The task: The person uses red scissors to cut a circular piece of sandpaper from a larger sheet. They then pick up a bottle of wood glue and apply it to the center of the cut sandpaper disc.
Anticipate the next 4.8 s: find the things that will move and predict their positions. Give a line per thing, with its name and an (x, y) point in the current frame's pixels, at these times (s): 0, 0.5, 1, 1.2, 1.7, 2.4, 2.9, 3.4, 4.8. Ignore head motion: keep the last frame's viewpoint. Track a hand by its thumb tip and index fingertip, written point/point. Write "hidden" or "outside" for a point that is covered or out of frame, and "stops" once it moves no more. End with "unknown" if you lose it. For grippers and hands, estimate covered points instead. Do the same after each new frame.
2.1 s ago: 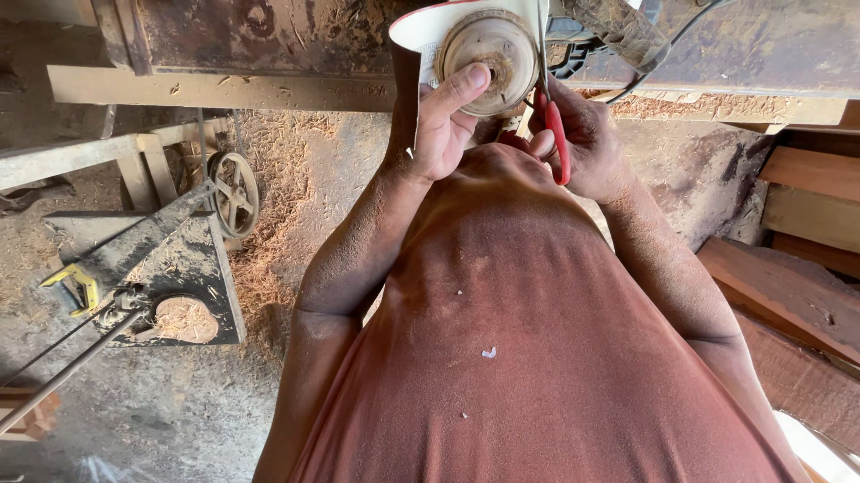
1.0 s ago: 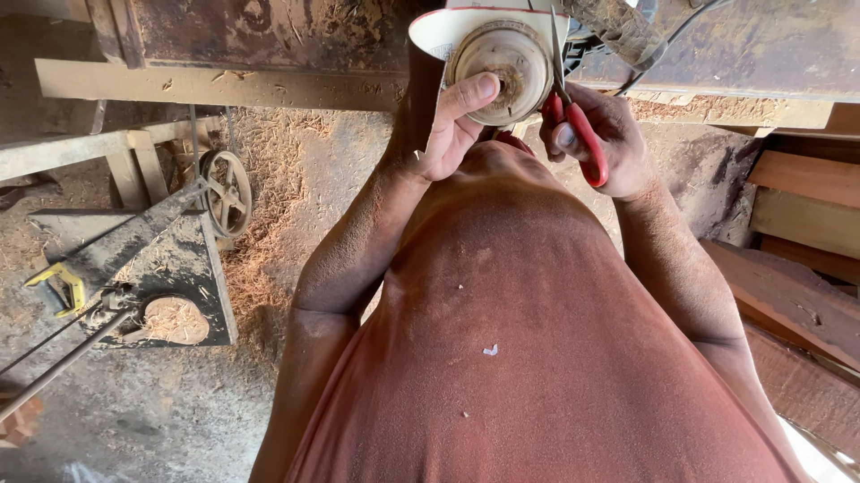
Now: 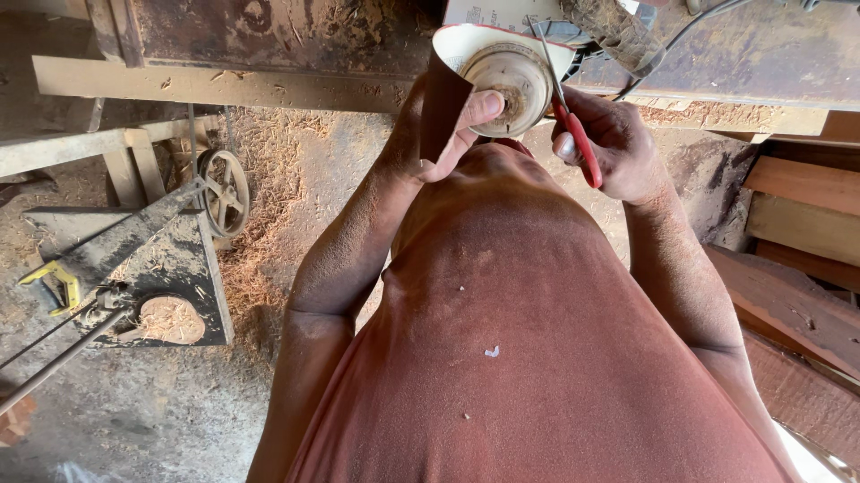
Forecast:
red-handled scissors: (564, 114) (568, 121) (565, 125) (566, 128) (568, 130) (571, 133) (571, 134) (576, 141) (549, 110)
round sanding backing pad: (505, 90) (512, 101) (513, 110) (511, 116) (513, 123) (511, 130) (511, 132) (511, 144) (459, 43)
sandpaper sheet: (454, 54) (465, 81) (468, 87) (469, 92) (475, 100) (474, 109) (471, 111) (473, 125) (505, 51)
left hand: (498, 102)/(509, 47) (501, 120)/(517, 82) (499, 126)/(519, 93) (499, 134)/(515, 102) (500, 135)/(516, 109) (496, 134)/(514, 111) (482, 145)/(512, 111) (488, 135)/(514, 118) (454, 42)/(453, 16)
right hand: (554, 141)/(543, 96) (563, 149)/(560, 112) (563, 159)/(552, 119) (567, 158)/(556, 112) (577, 176)/(561, 121) (571, 165)/(553, 128) (580, 171)/(557, 125) (590, 173)/(567, 132) (556, 143)/(533, 120)

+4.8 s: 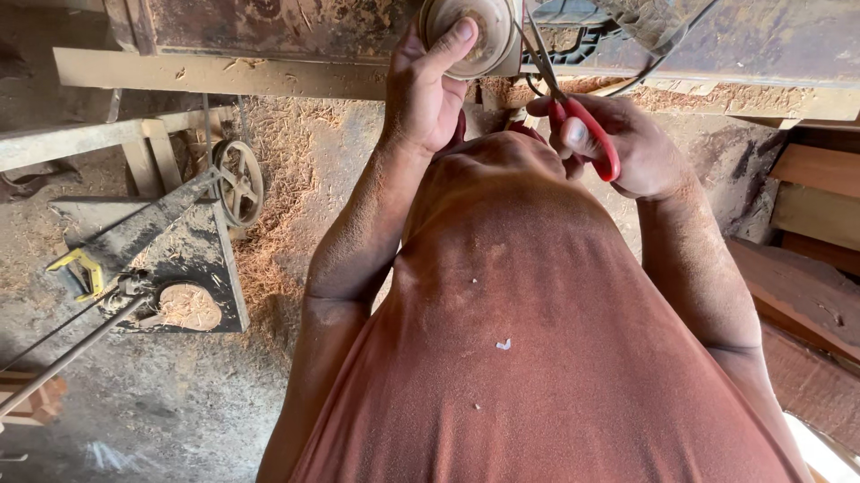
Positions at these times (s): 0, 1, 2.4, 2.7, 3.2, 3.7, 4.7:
red-handled scissors: (560, 102) (546, 87) (547, 102) (572, 114) (612, 144) (650, 183) outside
round sanding backing pad: (469, 32) (484, 55) (481, 73) (486, 86) (493, 102) (494, 133) (203, 28)
sandpaper sheet: (516, 40) (542, 18) (531, 19) (534, 56) (559, 80) (569, 91) (400, 24)
left hand: (464, 31)/(463, 5) (487, 58)/(492, 35) (485, 86)/(493, 54) (494, 97)/(498, 52) (499, 110)/(503, 70) (497, 131)/(493, 91) (345, 84)/(363, 50)
right hand: (567, 136)/(543, 112) (554, 107)/(540, 87) (552, 129)/(555, 98) (571, 133)/(568, 90) (577, 134)/(561, 80) (572, 142)/(539, 67) (425, 84)/outside

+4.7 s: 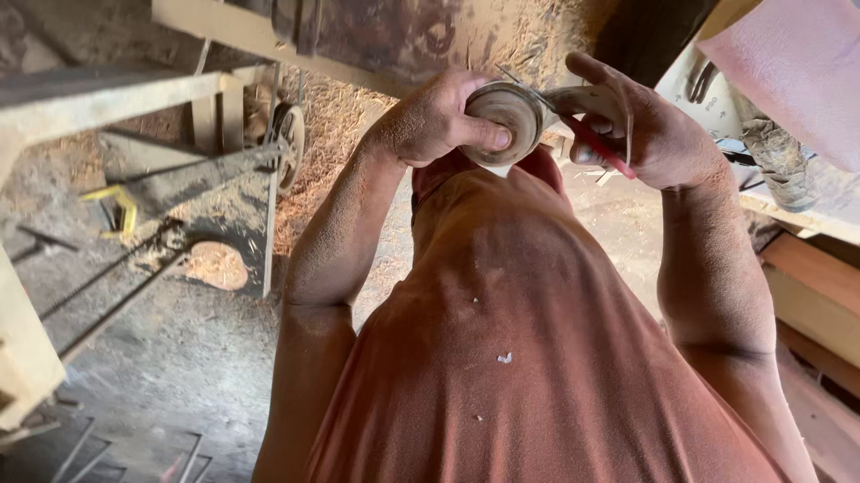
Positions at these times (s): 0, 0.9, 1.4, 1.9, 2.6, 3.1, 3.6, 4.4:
red-handled scissors: (571, 123) (544, 64) (607, 9) outside stops
round sanding backing pad: (501, 123) (477, 75) (486, 32) outside stops
sandpaper sheet: (591, 107) (560, 49) outside outside stops
sandpaper disc: hidden hidden hidden outside outside outside outside (726, 36)
glue bottle with red label: hidden hidden hidden hidden (656, 96) (788, 119) (810, 190) (777, 134)
small bottle cap: hidden hidden hidden hidden (614, 65) outside outside outside
left hand: (511, 142)/(525, 106) (476, 82)/(494, 68) (548, 51)/outside outside (595, 60)/(590, 60) outside outside (642, 34)/outside
right hand: (572, 153)/(579, 55) (548, 75)/outside (677, 12)/outside (633, 19)/outside (639, 144)/(671, 53) (708, 191)/(735, 109) (689, 229)/(720, 129) (766, 187)/outside

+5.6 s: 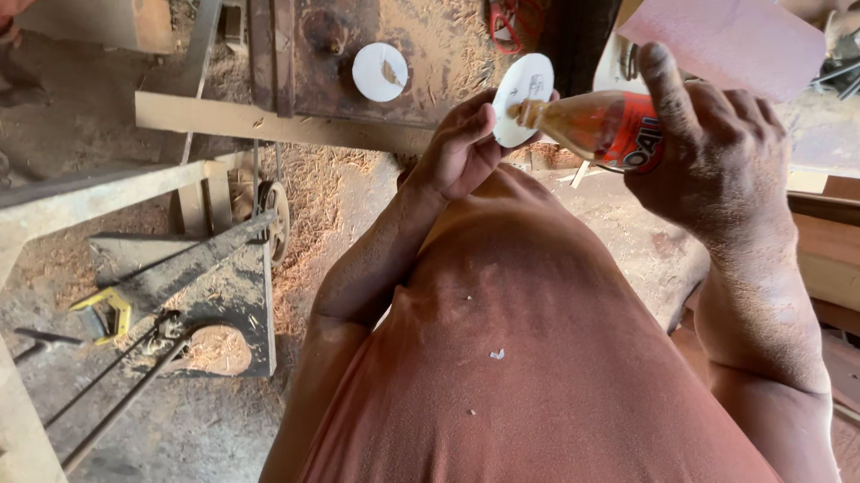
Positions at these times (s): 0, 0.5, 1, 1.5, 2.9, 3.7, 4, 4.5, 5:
sandpaper disc: (523, 99) (507, 94) (495, 95) (499, 96) (489, 85) (473, 78) (466, 74) (469, 97) (468, 89)
glue bottle with red label: (602, 129) (603, 114) (611, 103) (610, 103) (586, 93) (562, 116) (562, 115) (556, 118) (551, 114)
left hand: (486, 112)/(524, 87) (491, 100)/(513, 98) (496, 102)/(516, 93) (502, 100)/(517, 98) (488, 97)/(508, 61) (476, 94)/(491, 52) (469, 93)/(484, 50) (496, 128)/(494, 63) (486, 120)/(490, 65)
right hand: (638, 130)/(665, 61) (650, 125)/(653, 59) (637, 124)/(667, 41) (631, 122)/(670, 45) (587, 141)/(612, 88) (562, 161)/(581, 96) (556, 164)/(581, 96) (557, 173)/(565, 98) (558, 167)/(558, 94)

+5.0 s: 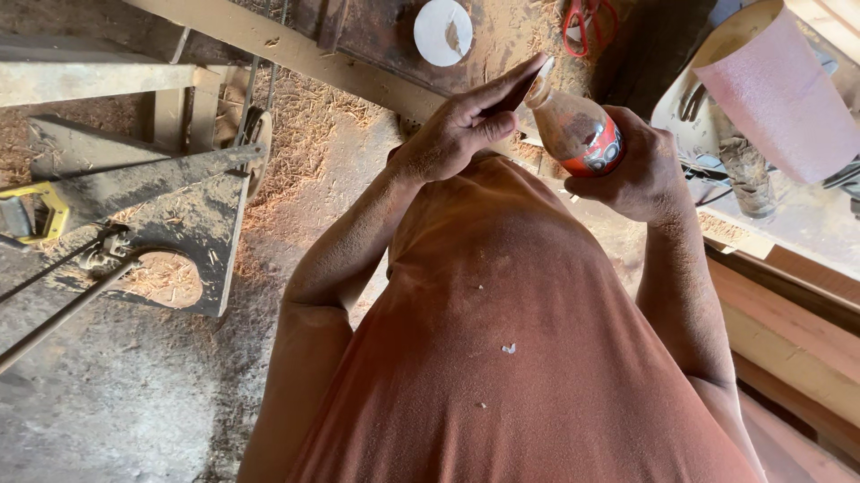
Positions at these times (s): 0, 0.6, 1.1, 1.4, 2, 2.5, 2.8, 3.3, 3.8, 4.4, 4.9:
sandpaper disc: (527, 89) (413, 52) (332, 109) (343, 107) (404, 122) (402, 123) (407, 110) (427, 83) (447, 106) (425, 107) (358, 91)
glue bottle with red label: (576, 130) (583, 36) hidden hidden hidden hidden hidden hidden outside stops
left hand: (517, 119)/(538, 63) (404, 71)/(406, 28) (292, 121)/(319, 90) (300, 114)/(331, 91) (363, 110)/(396, 101) (361, 114)/(393, 103) (367, 106)/(402, 95) (392, 61)/(426, 65) (414, 78)/(444, 82) (390, 87)/(421, 83) (304, 81)/(349, 67)
right hand: (569, 187)/(591, 113) (559, 113)/(563, 40) outside outside/(484, 13) (608, 137)/(580, 181) (581, 223)/(558, 233) (515, 282)/(516, 296) (492, 288)/(483, 271) (486, 268)/(483, 267) (522, 219)/(536, 190) (484, 134)/(516, 102)

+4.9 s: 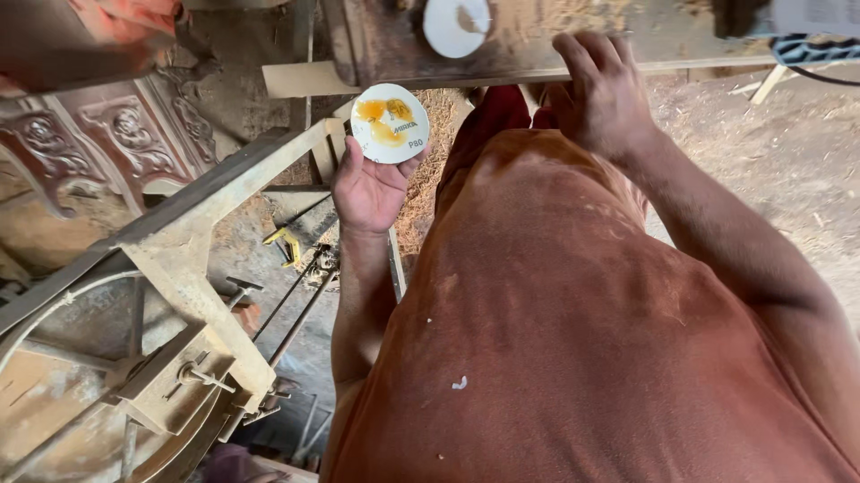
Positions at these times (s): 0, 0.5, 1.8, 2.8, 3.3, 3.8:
round sanding backing pad: (457, 23) (457, 23) (457, 23) (621, 1) outside outside
sandpaper disc: (390, 123) (369, 126) (471, 29) (508, 35) (556, 33) (596, 16)
left hand: (344, 140)/(377, 108) (328, 147)/(357, 118) (417, 46)/(472, 9) (449, 47)/(501, 5) (509, 24)/outside (555, 56)/outside
right hand: (542, 91)/(559, 40) (483, 6)/outside outside outside (582, 30)/outside outside

